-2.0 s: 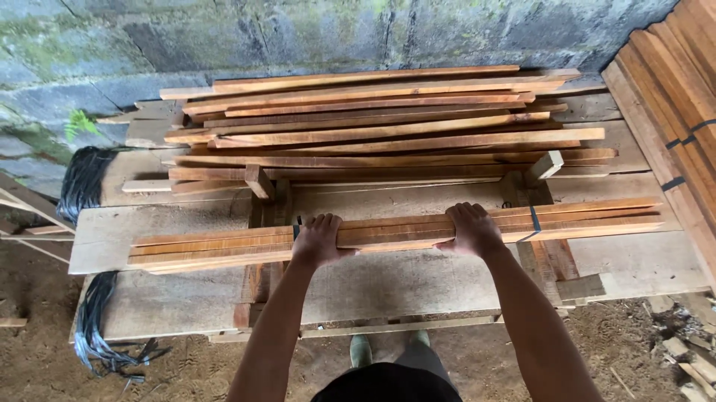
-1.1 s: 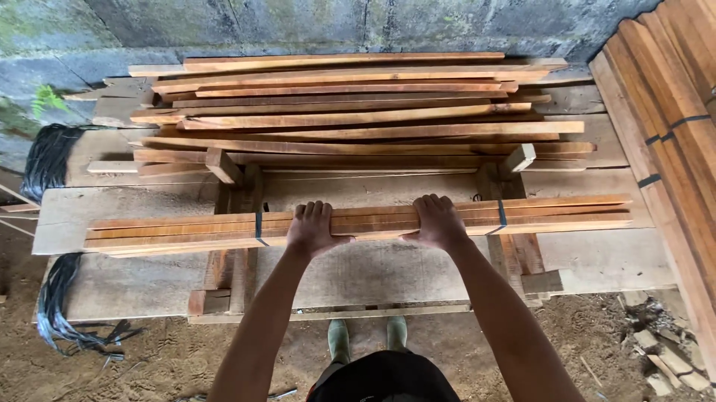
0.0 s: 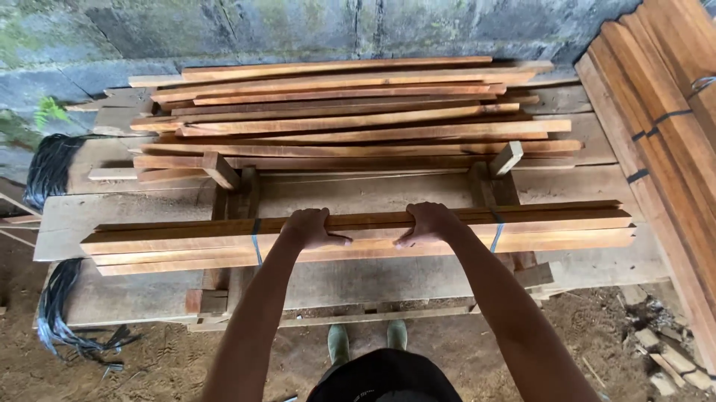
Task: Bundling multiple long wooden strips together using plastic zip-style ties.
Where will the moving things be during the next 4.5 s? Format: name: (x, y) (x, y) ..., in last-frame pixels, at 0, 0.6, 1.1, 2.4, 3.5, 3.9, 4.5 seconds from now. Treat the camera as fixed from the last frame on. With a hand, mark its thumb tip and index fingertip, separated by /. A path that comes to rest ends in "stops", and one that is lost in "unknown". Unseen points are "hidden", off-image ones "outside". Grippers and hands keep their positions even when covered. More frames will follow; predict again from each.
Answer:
tied bundle of wooden strips: (364, 234) (364, 219) (364, 219) (364, 219) (364, 218) (364, 228) (359, 206)
left hand: (350, 247)/(321, 229) (339, 208)/(323, 186) (356, 215)/(355, 192) (314, 214)/(303, 193) (294, 230)/(313, 204) (296, 246)/(314, 209) (348, 225)/(329, 186)
right hand: (398, 250)/(414, 227) (391, 205)/(406, 181) (378, 214)/(387, 187) (417, 212)/(429, 189) (435, 225)/(424, 198) (438, 248)/(421, 202) (396, 225)/(411, 179)

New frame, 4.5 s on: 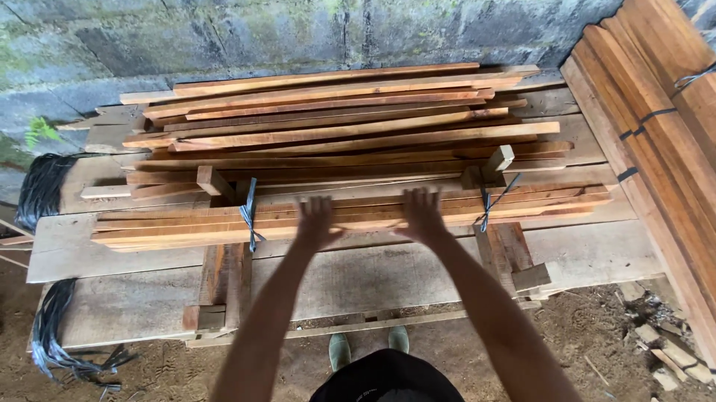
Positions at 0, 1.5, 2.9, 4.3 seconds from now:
tied bundle of wooden strips: (356, 216) (353, 219) (355, 222) (357, 230)
left hand: (346, 235)/(326, 197) (317, 240)/(290, 209) (309, 223)/(297, 202) (321, 237)/(322, 236)
right hand: (394, 233)/(406, 188) (402, 232)/(424, 203) (407, 222)/(421, 196) (396, 215)/(417, 203)

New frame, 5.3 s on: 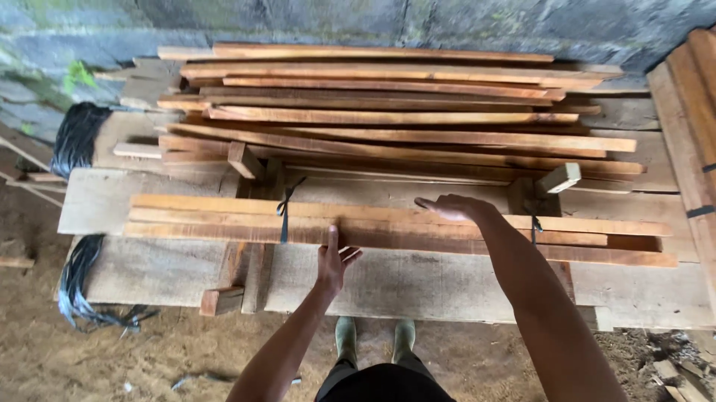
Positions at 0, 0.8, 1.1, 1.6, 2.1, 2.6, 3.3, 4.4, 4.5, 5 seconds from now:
tied bundle of wooden strips: (394, 228) (435, 209) (473, 225) (570, 255) (687, 296) outside outside outside outside outside
left hand: (335, 229)/(350, 237) (352, 193)/(358, 207) (400, 208)/(411, 206) (512, 223)/(497, 214) (644, 247)/(624, 236) outside/(702, 241) outside outside outside outside
right hand: (417, 201)/(427, 207) (464, 244)/(504, 185) (510, 266)/(556, 257) (594, 308)/(670, 282) (694, 358)/outside outside outside outside outside outside

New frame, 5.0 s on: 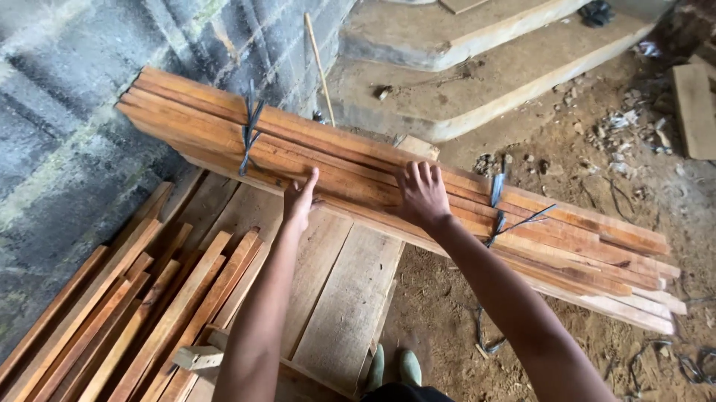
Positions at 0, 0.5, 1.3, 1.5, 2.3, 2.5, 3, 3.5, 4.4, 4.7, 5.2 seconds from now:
tied bundle of wooden strips: (362, 183) (357, 188) (381, 199) stops
left hand: (316, 171)/(309, 179) (325, 179)/(284, 176) (297, 235)/(267, 210) (278, 275)/(247, 252) outside outside outside outside outside outside outside
right hand: (382, 211)/(401, 167) (372, 208)/(395, 168) (348, 232)/(362, 180) (350, 265)/(362, 210) outside/(344, 347) outside/(314, 385) outside outside outside outside outside

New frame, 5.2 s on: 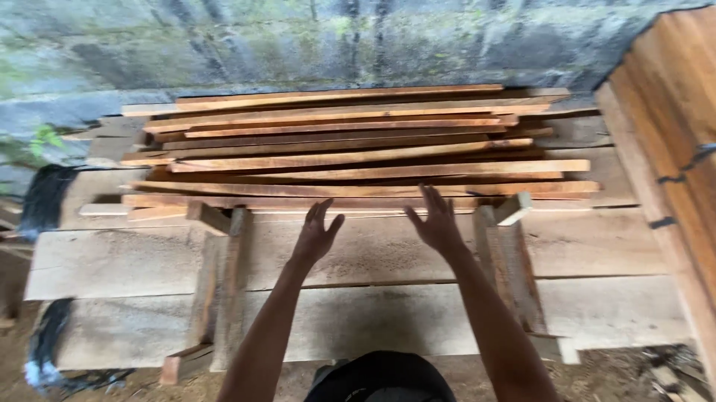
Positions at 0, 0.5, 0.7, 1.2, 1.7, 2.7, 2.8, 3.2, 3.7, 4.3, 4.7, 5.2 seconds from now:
long light wooden strip: (347, 111) (347, 111) (347, 111) (347, 111) (347, 111) (347, 111) (347, 111) (353, 99) (346, 113) (349, 149) (349, 189) (345, 223)
left hand: (343, 218)/(330, 199) (301, 202)/(293, 189) (291, 189)/(292, 182) (287, 177)/(286, 166) (288, 175)/(282, 165) (282, 142)/(278, 145) (283, 132)/(280, 131) (286, 104)/(277, 86) (279, 117)/(269, 100) (258, 154)/(251, 134) (269, 204)/(250, 174) (270, 232)/(249, 210)
right hand: (406, 208)/(422, 183) (388, 195)/(405, 175) (389, 191)/(406, 172) (400, 179)/(415, 157) (404, 175)/(416, 157) (407, 139)/(414, 136) (407, 130)/(412, 128) (403, 101)/(411, 81) (410, 116)/(416, 99) (441, 155)/(442, 134) (432, 201)/(439, 178) (425, 226)/(436, 217)

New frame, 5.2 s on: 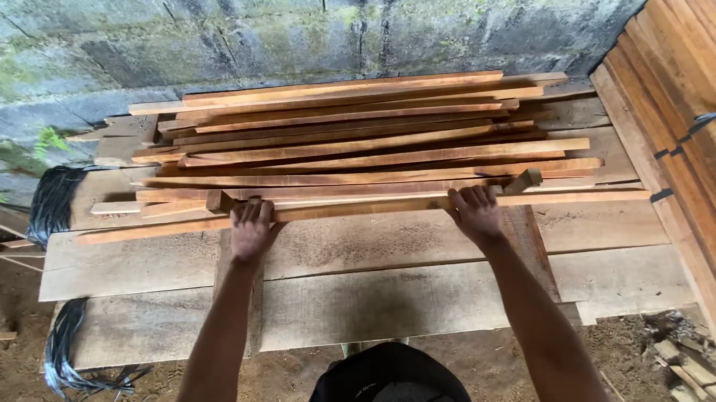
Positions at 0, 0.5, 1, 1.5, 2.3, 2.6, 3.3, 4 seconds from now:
long light wooden strip: (365, 208) (367, 226) (365, 219) (365, 219) (370, 222) (369, 222) (366, 220) (364, 219)
left hand: (291, 221)/(268, 201) (301, 240)/(289, 223) (311, 229)/(294, 211) (356, 223)/(355, 204) (316, 231)/(290, 221) (315, 229)/(290, 219) (306, 220)/(288, 215) (306, 218)/(289, 214)
right hand: (443, 205)/(454, 195) (436, 231)/(441, 213) (424, 221)/(437, 201) (358, 220)/(361, 201) (415, 219)/(435, 215) (416, 218)/(437, 217) (409, 218)/(437, 219) (413, 204)/(438, 205)

